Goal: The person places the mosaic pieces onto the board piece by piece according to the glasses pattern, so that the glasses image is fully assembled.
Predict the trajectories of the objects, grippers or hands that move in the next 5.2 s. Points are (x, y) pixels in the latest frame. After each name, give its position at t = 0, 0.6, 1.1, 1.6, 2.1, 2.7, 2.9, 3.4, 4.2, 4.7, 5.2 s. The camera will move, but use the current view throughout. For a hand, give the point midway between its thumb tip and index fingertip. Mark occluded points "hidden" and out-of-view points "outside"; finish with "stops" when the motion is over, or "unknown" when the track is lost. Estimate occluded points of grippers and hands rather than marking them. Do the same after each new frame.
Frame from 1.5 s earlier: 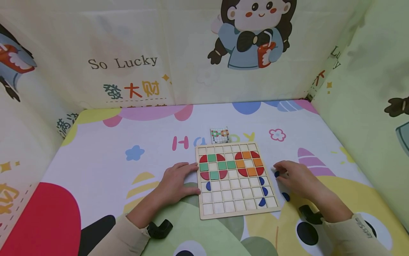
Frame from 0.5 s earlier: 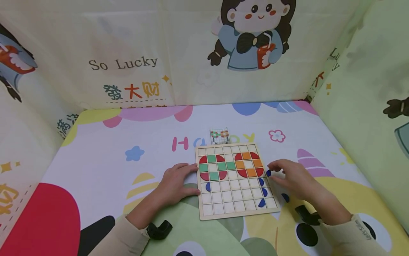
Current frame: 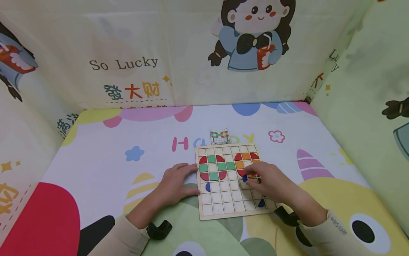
blue semicircle mosaic piece: (245, 178) (222, 190) (214, 193) (211, 196) stops
right hand: (246, 180) (221, 192) (213, 196) (210, 197) (206, 200) (206, 199) (205, 200) (205, 200) (217, 196) (245, 189) (269, 188)

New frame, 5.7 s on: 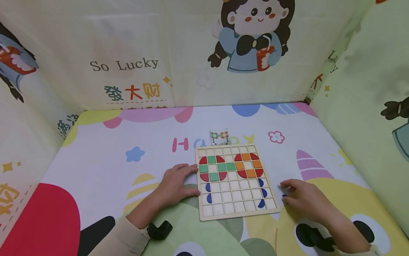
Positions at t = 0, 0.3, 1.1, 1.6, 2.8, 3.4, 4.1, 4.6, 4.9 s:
blue semicircle mosaic piece: (284, 196) (285, 192) (278, 192) (278, 189) (257, 185) (240, 189) (221, 196) (218, 199) (217, 201)
right hand: (283, 194) (285, 193) (282, 191) (279, 192) (259, 189) (240, 193) (221, 199) (217, 202) (216, 205)

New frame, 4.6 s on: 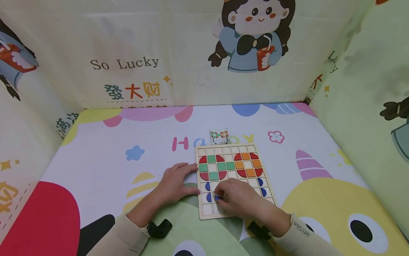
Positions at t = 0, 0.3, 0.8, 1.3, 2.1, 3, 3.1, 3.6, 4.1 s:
blue semicircle mosaic piece: (218, 198) (217, 200) (217, 202) (217, 204) stops
right hand: (216, 201) (216, 204) (217, 206) (216, 209) (215, 209) (216, 208) (216, 208) (223, 193) (233, 186)

